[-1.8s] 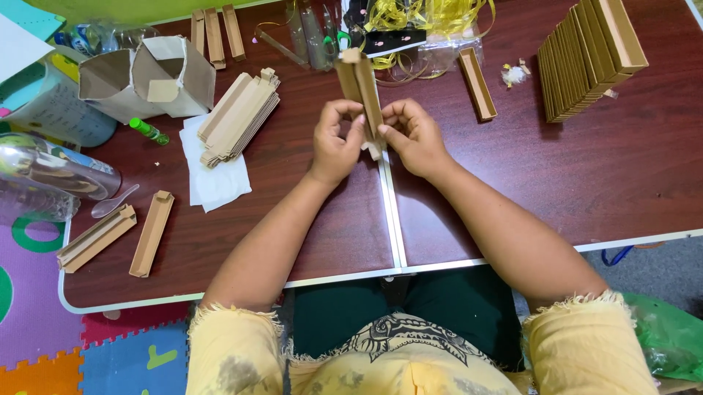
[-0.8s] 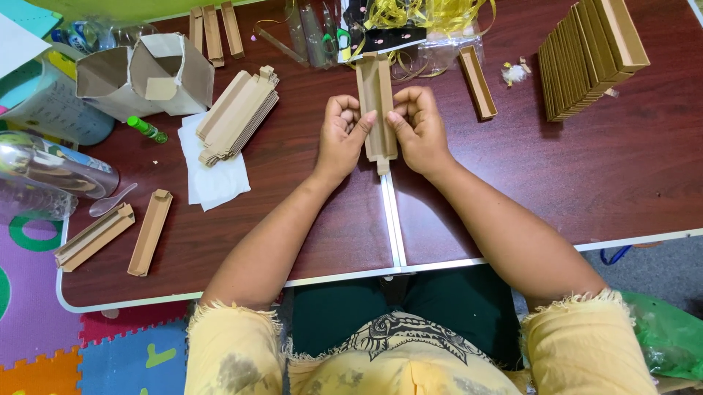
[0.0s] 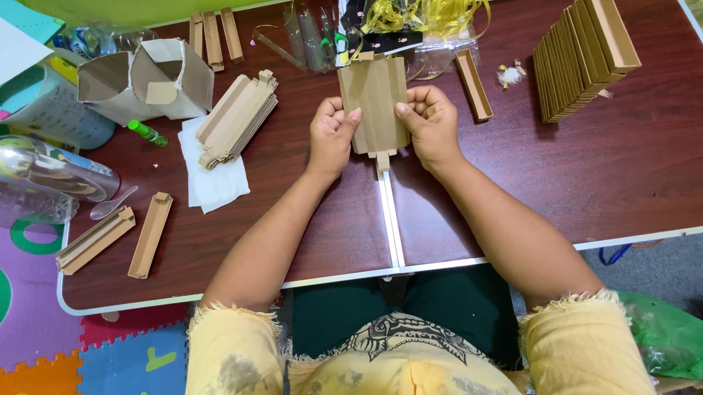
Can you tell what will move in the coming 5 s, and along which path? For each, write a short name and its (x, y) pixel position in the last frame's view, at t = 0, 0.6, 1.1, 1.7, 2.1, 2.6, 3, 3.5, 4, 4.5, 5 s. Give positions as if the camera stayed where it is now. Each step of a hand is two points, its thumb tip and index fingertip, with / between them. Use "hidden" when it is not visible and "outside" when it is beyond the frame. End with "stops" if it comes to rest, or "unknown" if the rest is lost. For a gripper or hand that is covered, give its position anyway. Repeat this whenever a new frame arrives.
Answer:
brown cardboard folding tray: (375, 106) (374, 109) (375, 111) (362, 130) (372, 141) (362, 132) (360, 129) (354, 131) (358, 129) stops
left hand: (359, 109)/(354, 103) (372, 118)/(371, 104) (374, 118)/(368, 102) (365, 116)/(362, 111) (376, 120)/(375, 131) (360, 116)/(361, 122) (343, 107)/(351, 115) (333, 104)/(344, 116) stops
right hand: (399, 103)/(403, 96) (384, 114)/(389, 95) (389, 110)/(390, 96) (378, 124)/(368, 112) (378, 126)/(382, 120) (368, 136)/(370, 132) (366, 138)/(368, 126) (364, 144)/(359, 124) (368, 140)/(367, 115) (369, 138)/(367, 115) (374, 131)/(369, 113)

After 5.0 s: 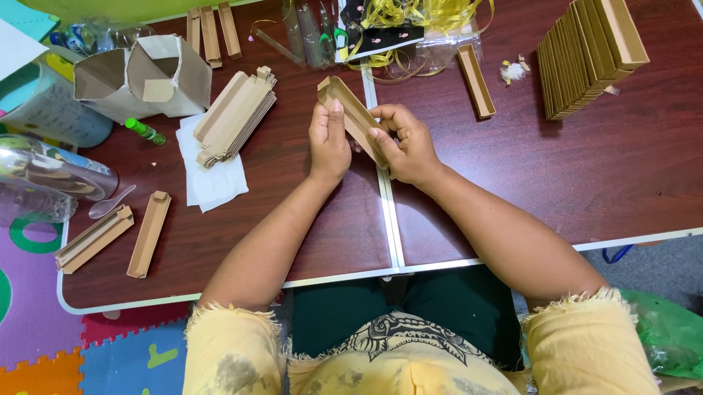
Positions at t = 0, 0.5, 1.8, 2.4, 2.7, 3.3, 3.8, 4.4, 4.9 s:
left hand: (335, 103)/(346, 111) (334, 104)/(343, 111) (358, 113)/(357, 94) (356, 107)/(367, 89) (351, 104)/(362, 99) (355, 108)/(365, 91) (330, 99)/(331, 89) (333, 105)/(332, 91) (353, 114)/(356, 99)

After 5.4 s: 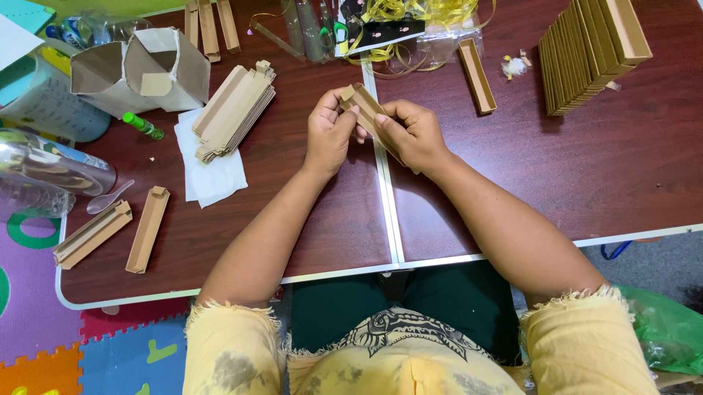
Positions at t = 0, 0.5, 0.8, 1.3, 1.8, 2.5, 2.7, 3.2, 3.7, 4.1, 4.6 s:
left hand: (357, 108)/(358, 90) (356, 107)/(358, 90) (356, 104)/(358, 86) (356, 102)/(358, 86) (358, 105)/(358, 88) (358, 113)/(359, 99) stops

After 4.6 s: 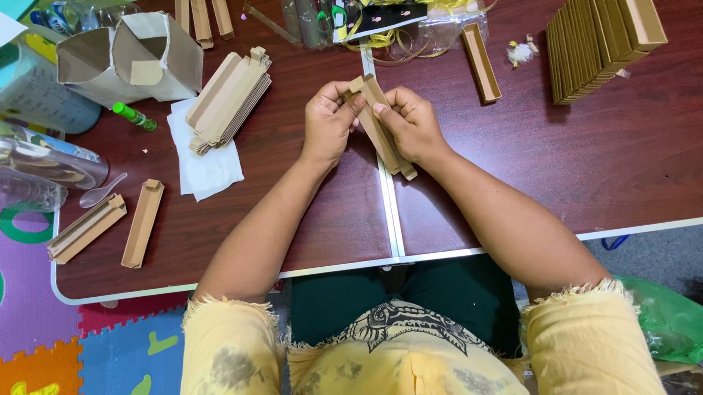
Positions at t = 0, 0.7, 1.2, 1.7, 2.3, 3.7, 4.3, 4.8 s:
brown cardboard folding tray: (381, 124) (381, 123) (366, 114) (365, 113) (368, 114) (372, 115) (356, 101) (345, 85)
left hand: (366, 92)/(364, 86) (367, 93)/(362, 89) (345, 83)/(343, 88) (336, 83)/(343, 86) (350, 84)/(347, 79) (365, 100)/(368, 84) (354, 86)/(350, 76) (334, 71)/(335, 66)
right hand: (375, 104)/(376, 110) (374, 107)/(376, 111) (375, 117)/(372, 109) (374, 119)/(371, 112) (373, 119)/(371, 110) (370, 123)/(371, 116) (370, 117)/(366, 108) (392, 89)/(381, 97)

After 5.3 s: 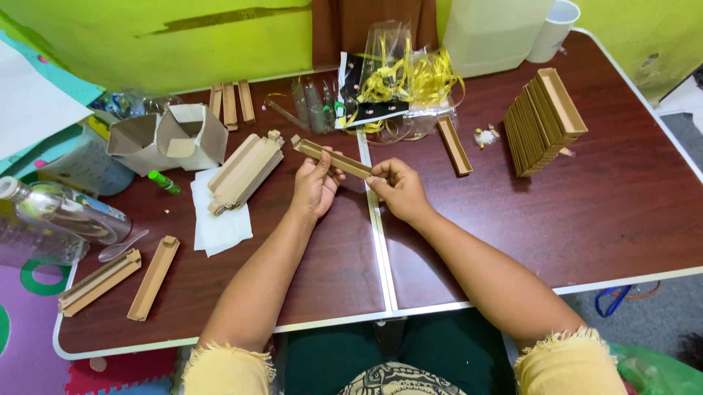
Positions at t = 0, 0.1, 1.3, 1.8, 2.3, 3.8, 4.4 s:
brown cardboard folding tray: (335, 160) (334, 161) (333, 162) (337, 159) (369, 179) (363, 182) (365, 184)
left hand: (326, 150)/(331, 149) (327, 152)/(330, 150) (336, 158)/(343, 159) (339, 158)/(347, 160) (366, 175)/(376, 183) (361, 173)/(371, 170) (364, 175)/(373, 173)
right hand: (368, 180)/(372, 172) (368, 180)/(373, 172) (360, 181)/(361, 174) (356, 196)/(355, 194) (389, 155)/(394, 139) (381, 160)/(386, 153) (385, 159)/(385, 158)

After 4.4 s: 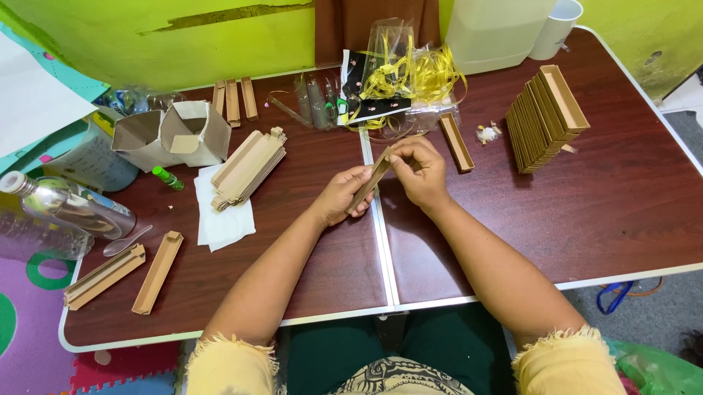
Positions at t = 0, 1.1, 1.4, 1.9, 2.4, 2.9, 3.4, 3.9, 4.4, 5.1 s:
left hand: (370, 171)/(379, 169) (372, 170)/(381, 171) (380, 175)/(385, 171) (383, 192)/(382, 163) (372, 187)/(376, 165) stops
right hand: (391, 155)/(392, 154) (395, 157)/(397, 138) (397, 155)/(393, 145) (399, 160)/(397, 152) (400, 168)/(393, 146) (398, 167)/(386, 156) (395, 164)/(390, 160) (396, 168)/(390, 160) (394, 169)/(390, 162) (401, 170)/(387, 153)

